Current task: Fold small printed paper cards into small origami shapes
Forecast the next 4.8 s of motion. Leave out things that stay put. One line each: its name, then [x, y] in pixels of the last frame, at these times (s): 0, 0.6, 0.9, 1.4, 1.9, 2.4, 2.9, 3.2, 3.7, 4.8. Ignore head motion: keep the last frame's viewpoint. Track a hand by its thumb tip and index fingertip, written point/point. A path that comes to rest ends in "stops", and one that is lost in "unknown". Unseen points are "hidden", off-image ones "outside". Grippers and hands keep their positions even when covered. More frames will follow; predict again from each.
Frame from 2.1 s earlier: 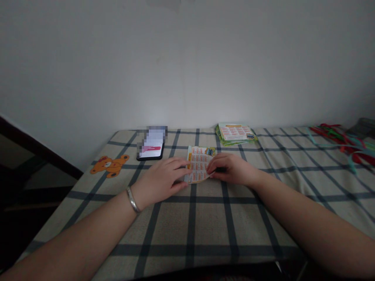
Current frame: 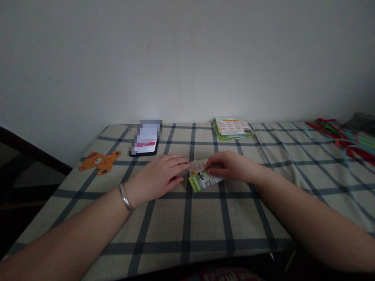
printed green and white paper card: [204, 176] [203, 171] [203, 170] [203, 171] [204, 172] [201, 173] [199, 175] [194, 168] [193, 166] [191, 167]
left hand: [182, 178]/[192, 167] [181, 175]/[190, 155] [183, 175]/[191, 160] [183, 171]/[191, 168] [185, 171]/[192, 170] [188, 169]/[192, 160] [185, 168]/[188, 161] [181, 162]/[184, 157] stops
right hand: [210, 171]/[206, 173] [207, 163]/[205, 163] [205, 161]/[203, 161] [204, 161]/[202, 160] [206, 162]/[204, 161] [203, 161]/[203, 162] [203, 162]/[202, 161] [202, 161]/[202, 154] [202, 160]/[204, 157] [200, 160]/[201, 155]

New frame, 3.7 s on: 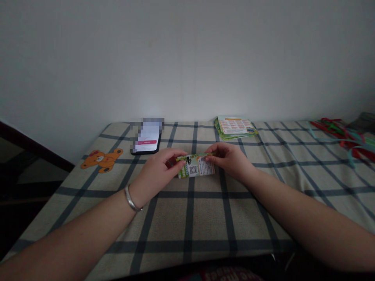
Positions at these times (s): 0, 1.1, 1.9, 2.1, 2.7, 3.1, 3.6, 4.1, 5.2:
left hand: [185, 162]/[186, 156] [184, 160]/[186, 154] [184, 160]/[184, 156] [183, 160]/[183, 158] [183, 162]/[183, 161] [184, 163]/[183, 161] [184, 163]/[186, 158] [184, 164]/[187, 164] [187, 176]/[187, 165]
right hand: [205, 159]/[207, 157] [203, 159]/[204, 154] [204, 158]/[205, 154] [204, 160]/[204, 156] [205, 161]/[204, 160] [204, 161]/[205, 159] [205, 161]/[202, 158] [204, 164]/[199, 165] [199, 175]/[200, 166]

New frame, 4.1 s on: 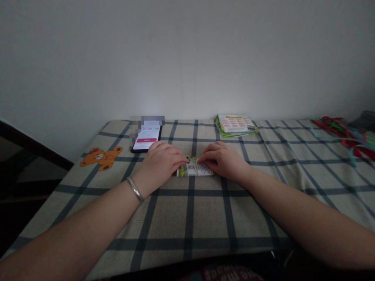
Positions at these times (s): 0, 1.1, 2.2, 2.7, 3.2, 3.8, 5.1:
left hand: [185, 162]/[188, 162] [187, 174]/[187, 163] [183, 174]/[185, 165] [182, 176]/[189, 179] [182, 176]/[191, 182] [180, 177]/[189, 181] [185, 180]/[191, 182]
right hand: [204, 162]/[199, 163] [199, 173]/[200, 164] [200, 175]/[197, 171] [200, 175]/[197, 172] [201, 175]/[198, 171] [200, 181]/[193, 180] [216, 179]/[213, 183]

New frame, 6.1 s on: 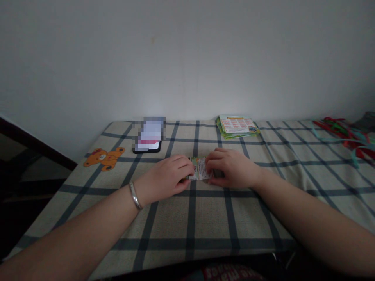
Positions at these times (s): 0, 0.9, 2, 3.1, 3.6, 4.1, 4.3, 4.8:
printed green and white paper card: [198, 169] [197, 162] [197, 165] [197, 160] stops
left hand: [189, 180]/[194, 175] [190, 168]/[189, 170] [191, 168]/[192, 172] [181, 162]/[182, 165] [180, 165]/[182, 164] [187, 168]/[185, 169] stops
right hand: [210, 182]/[211, 174] [205, 169]/[205, 168] [199, 171]/[200, 172] [209, 165]/[209, 166] [210, 164]/[211, 166] [208, 168]/[208, 168] [211, 165]/[211, 166] [213, 166]/[211, 163]

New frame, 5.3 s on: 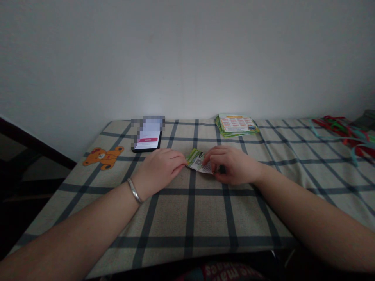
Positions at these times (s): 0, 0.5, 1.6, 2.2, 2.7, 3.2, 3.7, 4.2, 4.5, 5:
printed green and white paper card: [200, 162] [203, 165] [206, 165] [205, 165] [203, 166] [204, 167] [206, 166] [208, 169] [203, 167] [199, 167]
left hand: [183, 165]/[185, 165] [187, 170]/[193, 168] [187, 181]/[201, 176] [186, 180]/[199, 175] [185, 167]/[195, 157] [189, 172]/[196, 168] [189, 172]/[197, 168] [186, 168]/[194, 161] [191, 165]/[193, 155] [191, 163]/[190, 165]
right hand: [218, 174]/[213, 175] [218, 176]/[218, 176] [219, 169]/[215, 169] [210, 159]/[209, 158] [206, 159]/[204, 160] [205, 159]/[202, 159] [205, 171]/[204, 159] [206, 162]/[209, 162] [203, 162]/[206, 163] [200, 163]/[205, 164]

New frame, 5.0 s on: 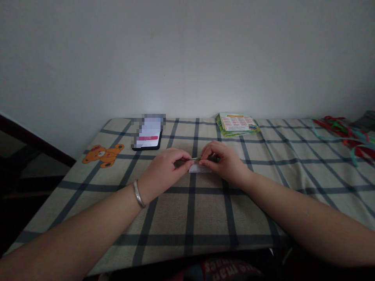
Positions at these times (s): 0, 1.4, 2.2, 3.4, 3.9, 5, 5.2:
left hand: [192, 162]/[190, 164] [185, 154]/[184, 153] [187, 159]/[187, 160] [188, 161]/[188, 162] [182, 167]/[188, 168] [175, 179]/[191, 171] [175, 182]/[191, 171]
right hand: [200, 162]/[205, 163] [201, 159]/[201, 153] [202, 160]/[202, 159] stops

